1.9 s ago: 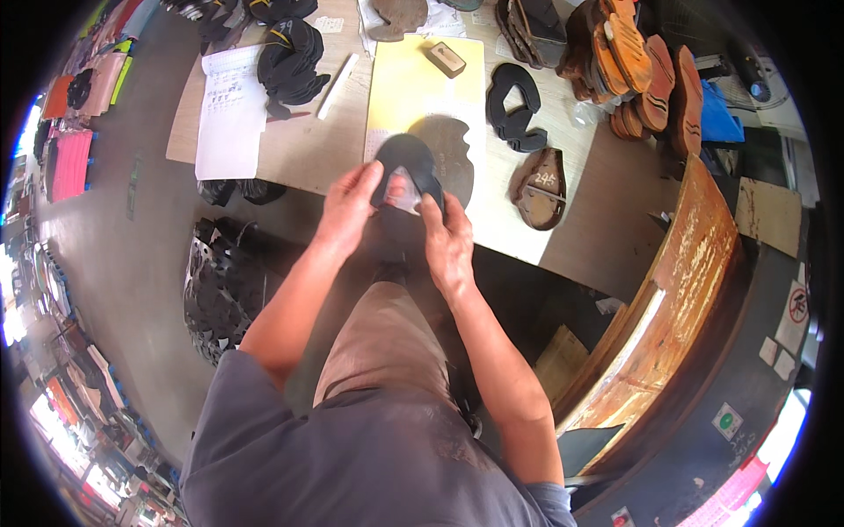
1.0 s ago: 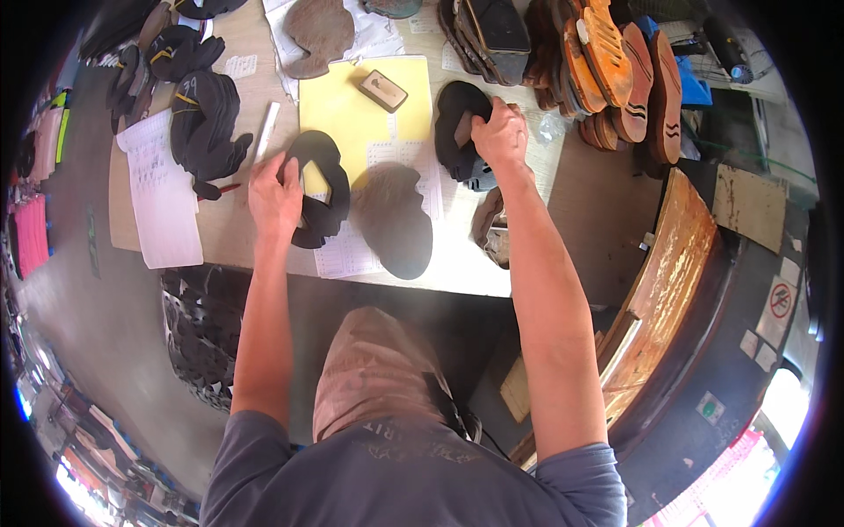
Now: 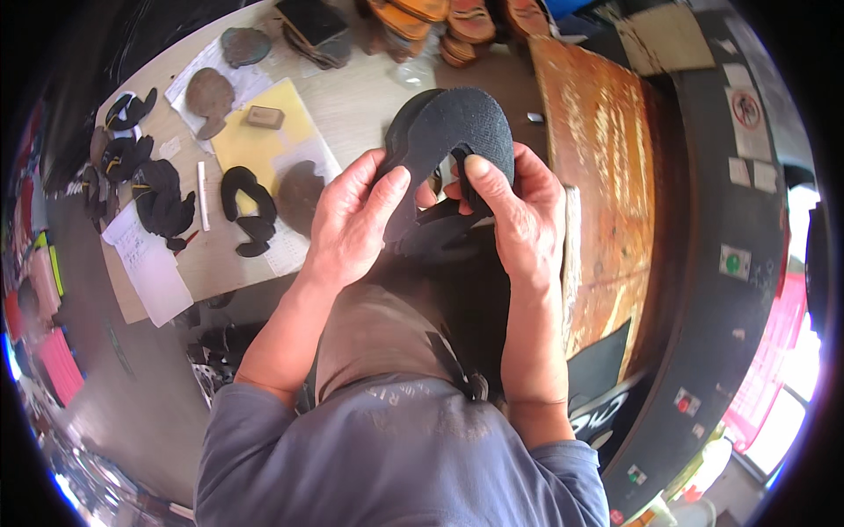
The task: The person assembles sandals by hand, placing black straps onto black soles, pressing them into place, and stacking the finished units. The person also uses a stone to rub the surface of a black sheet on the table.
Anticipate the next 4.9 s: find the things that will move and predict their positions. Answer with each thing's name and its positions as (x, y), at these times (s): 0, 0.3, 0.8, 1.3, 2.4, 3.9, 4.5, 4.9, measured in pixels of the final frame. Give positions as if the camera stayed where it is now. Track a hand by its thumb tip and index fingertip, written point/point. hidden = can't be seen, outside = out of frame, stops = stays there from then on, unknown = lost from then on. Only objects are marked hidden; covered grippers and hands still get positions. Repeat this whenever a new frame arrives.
stack of black curved rubber cutouts: (448, 152) (549, 269) (574, 339) (594, 349) (590, 335) (608, 334) (634, 272) (621, 261)
left hand: (403, 173)/(421, 161) (517, 281)/(537, 271) (563, 322)/(580, 305) (576, 357)/(598, 347) (588, 342)/(595, 312) (610, 303)/(597, 287) (622, 256)/(628, 239) (592, 281)/(619, 245)
right hand: (471, 162)/(472, 149) (571, 278)/(589, 241) (600, 353)/(608, 313) (538, 391)/(587, 368) (562, 357)/(581, 350) (640, 322)/(632, 311) (655, 271)/(645, 265) (631, 260)/(638, 257)

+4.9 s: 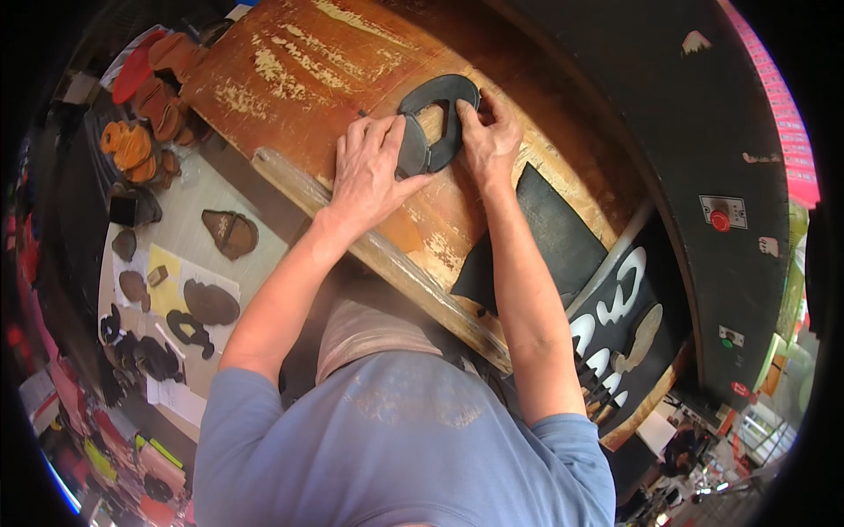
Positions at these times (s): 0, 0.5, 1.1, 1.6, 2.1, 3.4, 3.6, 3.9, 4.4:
flat gray-brown cutting die: (642, 337) (642, 337) (642, 337) (632, 321) (658, 384) (647, 408) stops
large black rubber sheet with holes: (633, 323) (633, 323) (633, 323) (633, 323) (624, 340) (647, 351) (658, 368) (666, 456) (636, 415)
left hand: (420, 176)/(400, 115) (425, 172)/(403, 115) (540, 257)/(555, 230) (599, 328)/(621, 313) (580, 283)/(590, 262) (549, 427)/(550, 427) (564, 370)/(567, 364) (609, 336)/(605, 319) (576, 351)/(575, 342)
right hand: (463, 106)/(479, 94) (478, 110)/(481, 102) (599, 248)/(608, 236) (617, 330)/(646, 319) (654, 384)/(666, 382) (614, 363)/(614, 363) (622, 453)/(635, 438) outside (612, 504)/(615, 498)

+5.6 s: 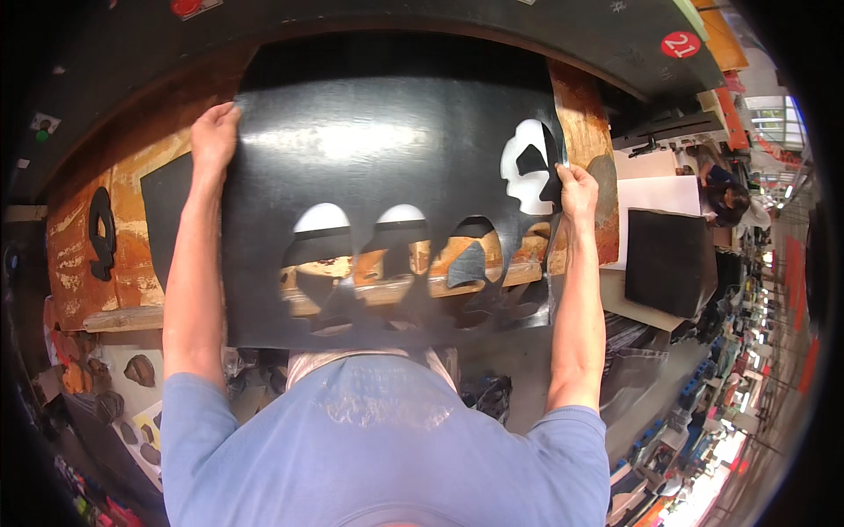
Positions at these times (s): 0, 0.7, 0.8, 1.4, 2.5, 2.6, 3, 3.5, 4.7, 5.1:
flat gray-brown cutting die: (603, 188) (603, 188) (603, 188) (595, 187) (465, 114) (465, 111) (494, 96) (360, 95) (293, 128) (301, 124)
large black rubber sheet with holes: (396, 184) (418, 174) (415, 174) (418, 167) (382, 147) (364, 143) (362, 151) (354, 156) (359, 133) (363, 142)
left hand: (237, 109)/(233, 105) (208, 130)/(206, 126) (209, 127)/(207, 123) (354, 149)/(354, 119) (339, 157)/(339, 123) (333, 154)/(331, 118) (279, 170)/(275, 130) (268, 159)/(270, 117) (261, 162)/(257, 125) (261, 160)/(262, 123)
right hand: (558, 165)/(553, 168) (573, 195)/(571, 188) (568, 186)/(566, 180) (583, 188)/(610, 177) (446, 134)/(479, 98) (448, 131)/(479, 97) (483, 109)/(509, 77) (350, 116)/(380, 66) (285, 196)/(299, 122) (304, 199)/(305, 126)

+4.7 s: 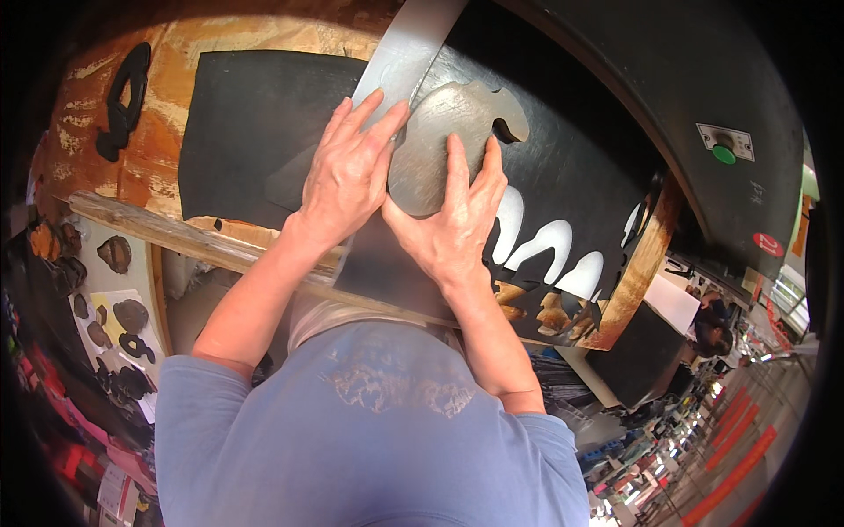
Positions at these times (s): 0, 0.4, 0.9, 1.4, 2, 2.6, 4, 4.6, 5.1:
flat gray-brown cutting die: (448, 142) (457, 142) (460, 116) (452, 121) (448, 128) hidden (454, 168) (534, 241) (526, 259)
large black rubber sheet with holes: (508, 191) (506, 202) (497, 195) (513, 220) (513, 220) (513, 220) (513, 220) (513, 220) (496, 219)
worn wooden sliding press table: (369, 171) (369, 171) (369, 171) (369, 171) (373, 173) (409, 150) (379, 186) stops
left hand: (382, 143)/(405, 106) (383, 141)/(410, 106) (386, 113)/(417, 77) (384, 107)/(409, 74) (333, 211)/(330, 211) (358, 127)/(345, 136) (385, 205)/(398, 177) (416, 166)/(405, 123) (426, 141)/(429, 123)
right hand: (392, 195)/(456, 136) (408, 205)/(457, 144) (414, 173)/(462, 117) (411, 179)/(467, 116) (517, 171)/(543, 156) (580, 221)/(575, 229) (410, 185)/(468, 140) (499, 253)/(541, 218) (458, 182)/(453, 143)

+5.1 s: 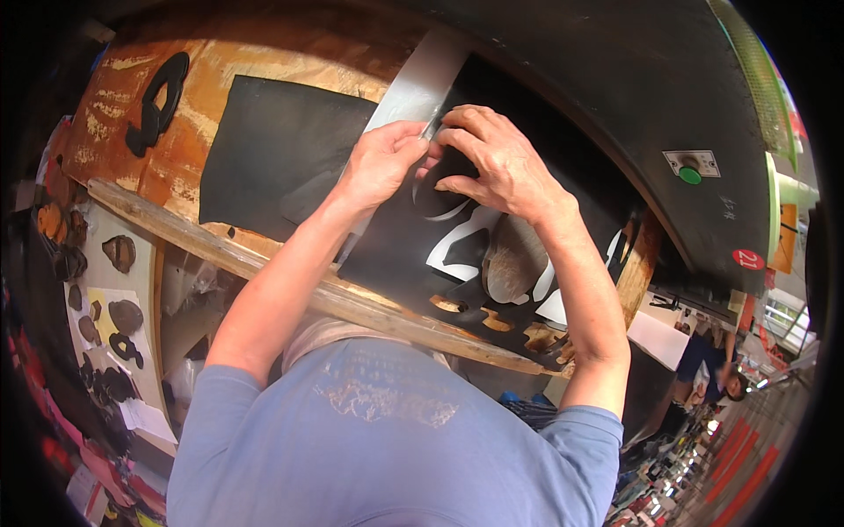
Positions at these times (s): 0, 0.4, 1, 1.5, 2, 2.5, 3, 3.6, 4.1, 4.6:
large black rubber sheet with holes: (488, 217) (495, 216) (504, 209) (504, 209) (504, 209) (507, 209) (505, 209) (490, 209) (490, 198) (490, 198)
black curved rubber cutout: (444, 178) (539, 142) (499, 132) (413, 136) (411, 143) (413, 130) (405, 136) (387, 145) (359, 206) (413, 162)
left hand: (423, 142)/(427, 130) (425, 151)/(430, 132) (500, 150)/(485, 123) (474, 125)/(476, 116) (475, 127)/(471, 119) (483, 131)/(480, 119) (480, 132)/(478, 123) (444, 148)/(448, 140) (434, 243)/(421, 254) (161, 92)/(154, 84)
right hand: (451, 180)/(448, 140) (548, 154)/(554, 143) (515, 146)/(519, 137) (531, 117)/(522, 112) (505, 123)/(507, 113) (520, 127)/(520, 109) (510, 120)/(507, 111) (505, 122)/(502, 112) (370, 196)/(365, 185) (429, 155)/(427, 158)

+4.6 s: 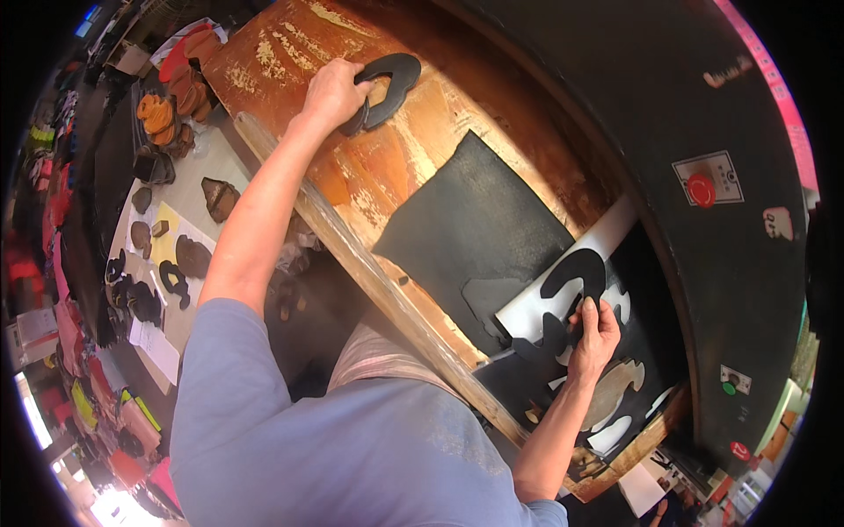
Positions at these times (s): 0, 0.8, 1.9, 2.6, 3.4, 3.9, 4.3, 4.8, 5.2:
black curved rubber cutout: (570, 296) (577, 268) (527, 219) (520, 206) (509, 216) (500, 206) (501, 199) stops
black curved rubber cutout: (386, 84) (418, 82) (521, 205) (519, 195) (511, 200) (503, 191) (503, 183) stops
left hand: (367, 80)/(359, 65) (367, 80)/(377, 83) (457, 193)/(497, 215) (480, 182)/(495, 198) (473, 177)/(492, 191) (455, 169)/(479, 173) (458, 162)/(487, 167) (457, 161)/(482, 153) (453, 159)/(478, 152)
right hand: (586, 300)/(582, 298) (602, 292)/(595, 277) (549, 235)/(537, 226) (538, 218)/(540, 206) (543, 234)/(550, 220) (522, 243)/(545, 223) (511, 247)/(543, 222) (505, 247)/(542, 221) (505, 245)/(527, 223)

